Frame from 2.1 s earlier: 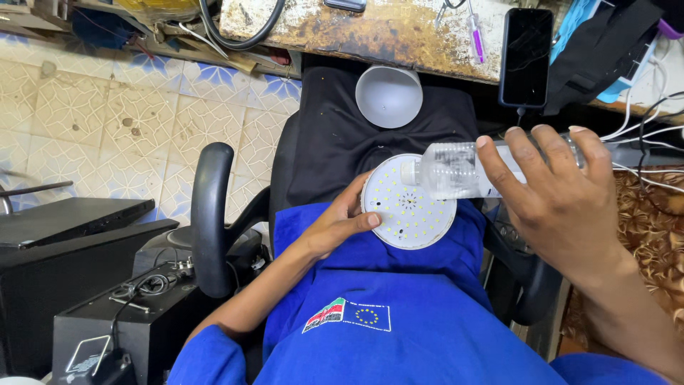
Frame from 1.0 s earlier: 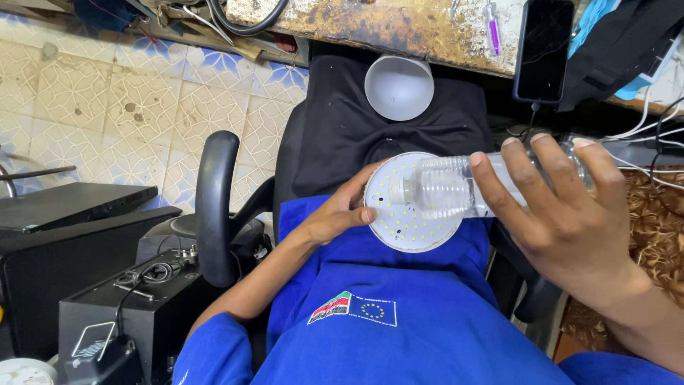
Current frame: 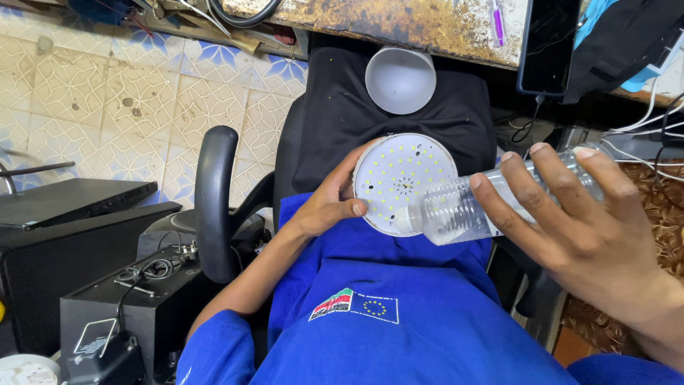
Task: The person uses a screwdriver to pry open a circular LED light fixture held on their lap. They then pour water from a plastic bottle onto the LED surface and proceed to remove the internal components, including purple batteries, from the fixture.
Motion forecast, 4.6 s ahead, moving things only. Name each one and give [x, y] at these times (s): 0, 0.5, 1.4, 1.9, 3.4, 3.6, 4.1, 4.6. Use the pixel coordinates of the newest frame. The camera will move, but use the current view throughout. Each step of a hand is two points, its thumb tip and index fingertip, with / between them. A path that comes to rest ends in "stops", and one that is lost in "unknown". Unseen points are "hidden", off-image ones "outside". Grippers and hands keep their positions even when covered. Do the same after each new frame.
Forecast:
clear plastic bottle: [509, 199] [528, 193] [571, 162] [596, 144] [640, 115] stops
white round lamp housing: [404, 186] [400, 182] [398, 176] [401, 178] [410, 195] [411, 196] [413, 199] [415, 203]
round LED plate: [405, 185] [405, 182] [404, 175] [407, 179] [417, 196] [419, 197] [420, 200] [423, 203]
left hand: [364, 215]/[384, 147] [365, 215]/[380, 142] [379, 212]/[376, 139] [386, 210]/[380, 144] [399, 227]/[390, 158] [398, 227]/[391, 160] [401, 229]/[394, 163] [404, 232]/[399, 165]
right hand: [500, 190]/[481, 184] [528, 183]/[499, 179] [564, 161]/[531, 152] [580, 152]/[543, 135] [582, 121]/[556, 110] [583, 121]/[555, 110] [583, 121]/[555, 108] [574, 119]/[548, 107]

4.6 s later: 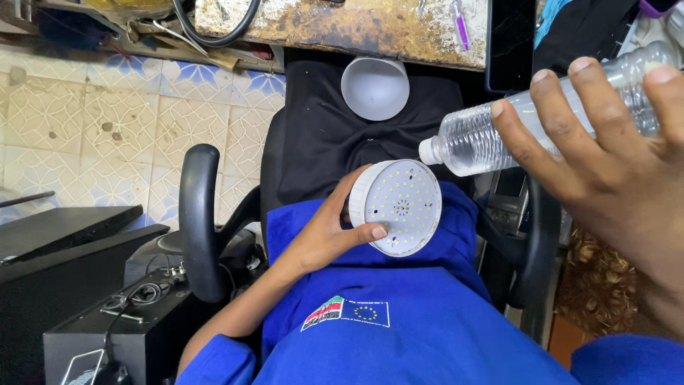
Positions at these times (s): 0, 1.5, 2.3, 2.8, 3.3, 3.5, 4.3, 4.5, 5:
clear plastic bottle: [550, 117] outside outside outside outside outside outside outside hidden
white round lamp housing: [394, 207] [378, 190] [385, 194] [376, 189] [380, 189] [385, 200] [398, 217] [402, 218] [410, 228]
round LED plate: [402, 207] [379, 189] [386, 193] [376, 187] [380, 188] [385, 199] [399, 216] [406, 217] [414, 228]
left hand: [385, 237]/[377, 172] [337, 181]/[370, 178] [350, 182]/[376, 176] [337, 179]/[365, 174] [342, 176]/[367, 158] [350, 183]/[373, 170] [377, 200]/[383, 181] [386, 211]/[391, 179] [391, 231]/[405, 187]
right hand: [532, 118]/[506, 108] [411, 30]/outside [412, 45]/[426, 8] [412, 78]/[423, 45] [415, 119]/[414, 106] [423, 163]/[400, 153] [421, 187]/[426, 193] [426, 202]/[412, 193] [434, 189]/[425, 188]

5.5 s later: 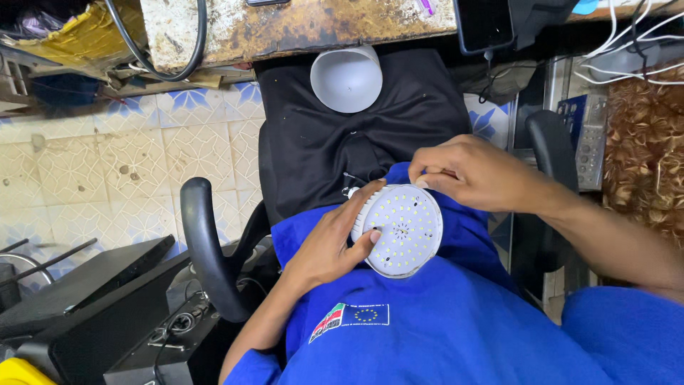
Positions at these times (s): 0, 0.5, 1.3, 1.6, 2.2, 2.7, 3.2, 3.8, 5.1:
round LED plate: [401, 230] [403, 232] [401, 234] [398, 222] [401, 222] [406, 231] [403, 234] [398, 221] [414, 179]
left hand: [380, 239]/[387, 191] [380, 243]/[390, 189] [377, 242]/[389, 191] [377, 240]/[379, 181] [387, 242]/[378, 187] [386, 251]/[385, 192] [401, 231]/[410, 178] [360, 199]/[400, 177] [374, 203]/[383, 178]
right hand: [420, 185]/[412, 187] [423, 185]/[421, 196] [418, 190]/[418, 195] [426, 187]/[419, 181] [435, 196]/[423, 197] [434, 184]/[438, 194] [422, 201]/[424, 204] [434, 204]/[433, 217] [438, 168]/[433, 176]

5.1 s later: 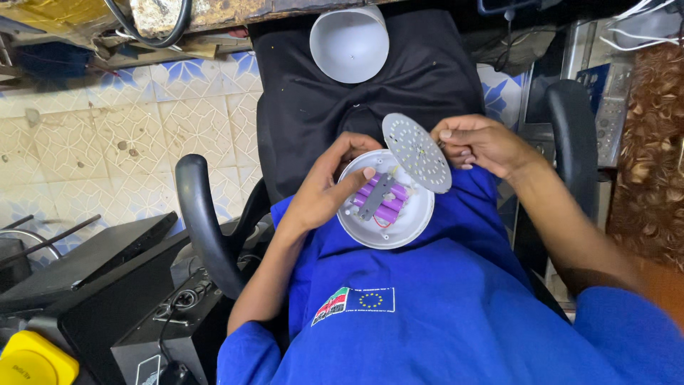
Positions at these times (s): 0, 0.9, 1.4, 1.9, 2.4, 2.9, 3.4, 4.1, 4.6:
round LED plate: [417, 153] [413, 136] [414, 135] [415, 135] [426, 146] [432, 150] [428, 144] [430, 144] [421, 134]
left hand: [373, 178]/[382, 151] [380, 152]/[396, 154] [380, 155]/[395, 151] [375, 154]/[389, 153] [377, 156]/[394, 156] [377, 159]/[397, 160] [375, 158]/[392, 157] [375, 162]/[393, 158] [363, 158]/[381, 146]
right hand: [444, 141]/[438, 150] [438, 199]/[402, 172] [452, 190]/[431, 185] [448, 179]/[428, 177] [430, 203]/[441, 207] [435, 210]/[442, 212] [425, 200]/[436, 204] [426, 204]/[440, 206] [417, 192]/[419, 187]

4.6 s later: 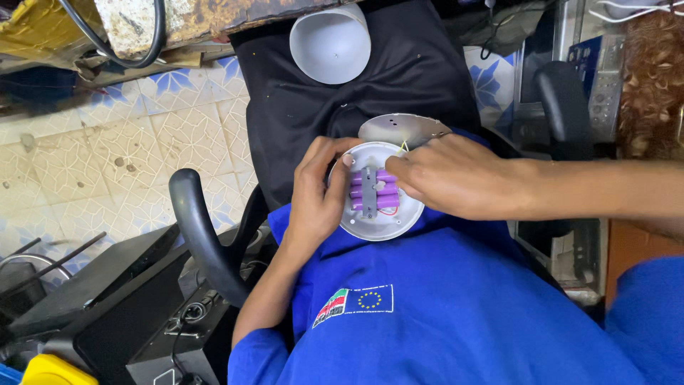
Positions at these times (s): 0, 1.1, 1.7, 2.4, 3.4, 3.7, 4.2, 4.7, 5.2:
white round lamp housing: [377, 191] [365, 198] [374, 189] [364, 184] [345, 179] [346, 180] [346, 183] [354, 183] [360, 184]
round LED plate: [405, 132] [406, 151] [413, 140] [390, 140] [340, 130] [344, 130] [344, 138] [363, 138] [370, 141]
purple battery pack: [374, 191] [354, 193] [362, 182] [365, 176] [352, 171] [353, 171] [356, 174] [370, 169] [374, 177]
left hand: [348, 161]/[365, 146] [345, 165]/[356, 150] [335, 187]/[356, 150] [355, 186]/[361, 178] [348, 193]/[344, 162] [351, 195]/[348, 161] [354, 201]/[348, 167] [362, 182]/[362, 168] [366, 181]/[365, 165]
right hand: [408, 189]/[409, 184] [358, 219]/[356, 183] [364, 203]/[369, 156] [382, 214]/[355, 198] [373, 211]/[372, 189] [376, 211]/[376, 192] [378, 217]/[378, 199] [372, 191]/[377, 171] [377, 178]/[383, 166]

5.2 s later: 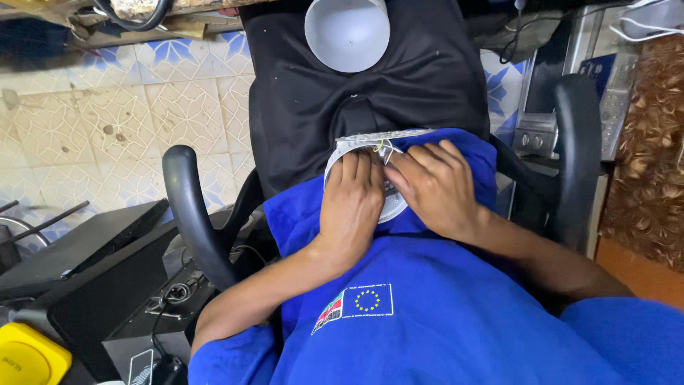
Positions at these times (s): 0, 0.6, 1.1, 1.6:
round LED plate: [383, 137] [385, 150] [386, 152] [380, 146]
right hand: [386, 175]/[393, 164] [393, 185]/[393, 182] [394, 185]/[391, 181] [395, 180]/[387, 174]

